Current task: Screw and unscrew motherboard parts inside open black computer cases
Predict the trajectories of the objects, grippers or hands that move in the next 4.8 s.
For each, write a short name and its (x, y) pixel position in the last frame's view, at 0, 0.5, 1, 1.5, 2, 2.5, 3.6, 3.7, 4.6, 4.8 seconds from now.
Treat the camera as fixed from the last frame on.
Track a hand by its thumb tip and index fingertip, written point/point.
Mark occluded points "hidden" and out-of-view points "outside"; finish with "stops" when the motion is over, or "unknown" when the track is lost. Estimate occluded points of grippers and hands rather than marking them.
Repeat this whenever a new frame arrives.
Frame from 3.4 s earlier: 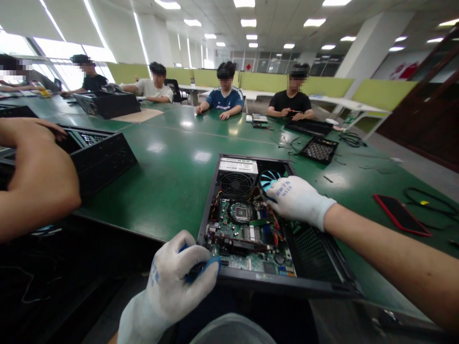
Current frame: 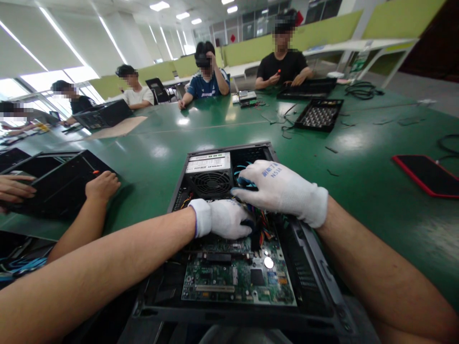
black computer case with green motherboard: (237, 235) (237, 235) (237, 235) (237, 235) (237, 235) (237, 235) (237, 235) (237, 235) (229, 239) (219, 238)
right hand: (235, 192)/(244, 185) (234, 193)/(244, 185) (235, 193)/(245, 185) (235, 193)/(244, 185) (235, 192)/(245, 185) (234, 193)/(244, 187) (234, 193)/(245, 186) (235, 193)/(244, 186) (294, 212)/(286, 185) (281, 212)/(277, 181)

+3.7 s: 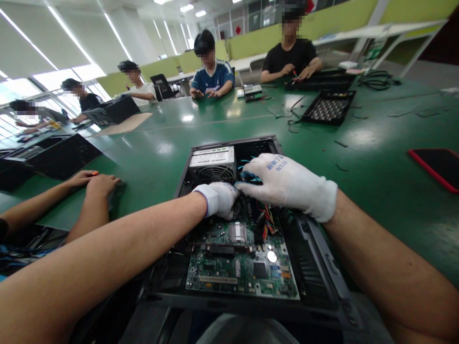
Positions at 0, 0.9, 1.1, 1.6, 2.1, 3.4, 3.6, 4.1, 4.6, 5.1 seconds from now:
black computer case with green motherboard: (240, 229) (238, 228) (231, 226) (107, 206) hidden outside stops
left hand: (230, 217)/(238, 195) (244, 205)/(235, 208) (205, 236)/(202, 235) (48, 173)/(53, 195) (180, 224)/(184, 216) (188, 221)/(190, 223) (186, 223)/(189, 224) (182, 222)/(184, 223) (177, 223)/(179, 226) (177, 227)/(179, 230)
right hand: (238, 186)/(248, 179) (299, 206)/(291, 179) (286, 205)/(283, 174) (184, 174)/(190, 153) unknown

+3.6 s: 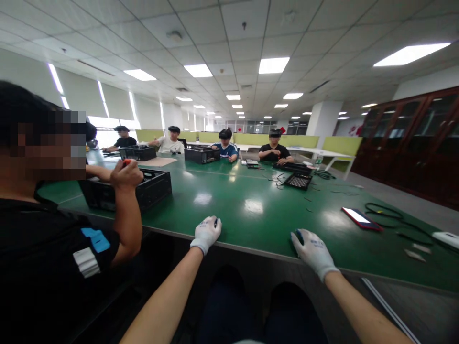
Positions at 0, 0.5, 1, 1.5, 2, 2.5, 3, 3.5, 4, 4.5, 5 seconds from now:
right hand: (293, 236)/(293, 232) (292, 231)/(297, 230) (292, 231)/(296, 232) (293, 233)/(297, 235) (294, 233)/(297, 235) (295, 233)/(298, 235) (297, 233)/(299, 236) (300, 233)/(303, 237) (302, 234)/(304, 237) stops

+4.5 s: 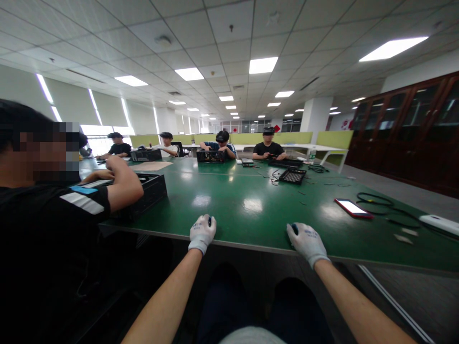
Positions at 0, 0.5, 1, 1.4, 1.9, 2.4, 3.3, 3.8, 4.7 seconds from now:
right hand: (288, 225)/(291, 229) (289, 226)/(293, 231) (286, 224)/(290, 228) (283, 223)/(287, 227) (282, 223)/(286, 227) (282, 223)/(286, 227) (281, 226)/(286, 228) (260, 209)/(264, 202) (217, 170)/(218, 167)

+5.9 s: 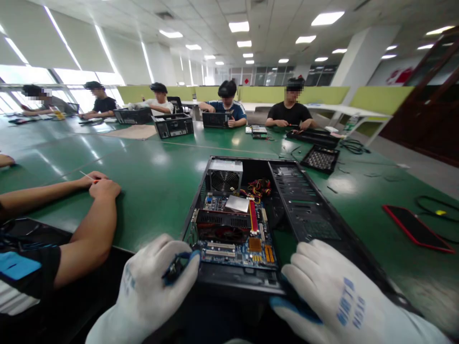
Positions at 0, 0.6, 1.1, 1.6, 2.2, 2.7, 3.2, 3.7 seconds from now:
black computer case with blue motherboard: (262, 227) (266, 256) stops
silver heatsink: (237, 204) (237, 204) (242, 215) (258, 193) stops
left hand: (193, 255)/(185, 260) (191, 302)/(185, 313) (213, 261)/(213, 262) (246, 223)/(244, 216) (240, 229)/(243, 218) (240, 231)/(242, 221) stops
right hand: (285, 299)/(287, 281) (271, 261)/(274, 249) (243, 230)/(245, 211) (255, 206)/(261, 195) (256, 202)/(264, 189) (256, 205)/(263, 191) stops

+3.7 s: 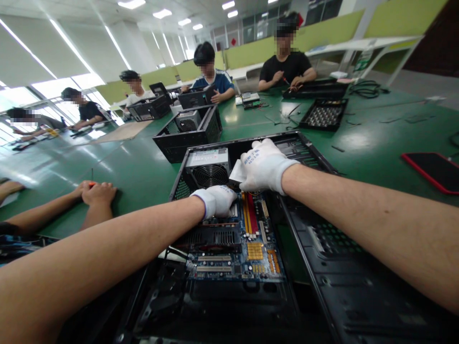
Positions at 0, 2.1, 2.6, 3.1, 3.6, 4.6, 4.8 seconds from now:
black computer case with blue motherboard: (256, 238) hidden (161, 233) (83, 216) (64, 191) stops
silver heatsink: (240, 171) (213, 211) (213, 211) (213, 211) hidden hidden hidden
black computer case with brown motherboard: (189, 133) (189, 133) (189, 133) (189, 133) (184, 137) (195, 175) (207, 196)
left hand: (233, 216)/(234, 203) (195, 309)/(200, 301) (64, 277)/(91, 269) (163, 273)/(172, 262) (191, 226)/(192, 225) (178, 228)/(182, 227) (147, 234)/(152, 237)

